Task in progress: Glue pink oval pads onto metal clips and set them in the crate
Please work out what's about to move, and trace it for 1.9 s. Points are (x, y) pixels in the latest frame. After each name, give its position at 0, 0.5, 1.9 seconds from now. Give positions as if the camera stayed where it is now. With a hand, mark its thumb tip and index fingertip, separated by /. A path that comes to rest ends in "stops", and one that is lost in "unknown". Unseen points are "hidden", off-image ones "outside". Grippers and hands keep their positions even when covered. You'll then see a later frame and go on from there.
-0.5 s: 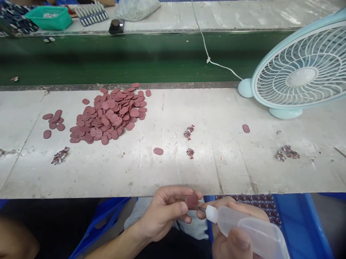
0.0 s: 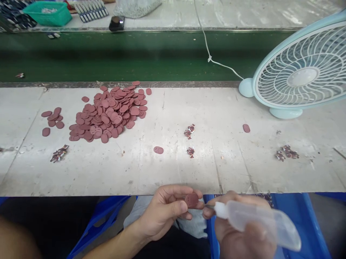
translucent glue bottle: (258, 222) (237, 165) (237, 165)
pink oval pad: (192, 200) (176, 190) (184, 198)
small metal clip: (190, 152) (190, 152) (188, 194)
left hand: (189, 204)/(193, 191) (172, 193)/(176, 182) (182, 204)/(181, 204)
right hand: (259, 220)/(243, 200) (248, 178)/(245, 165) (187, 198)/(184, 195)

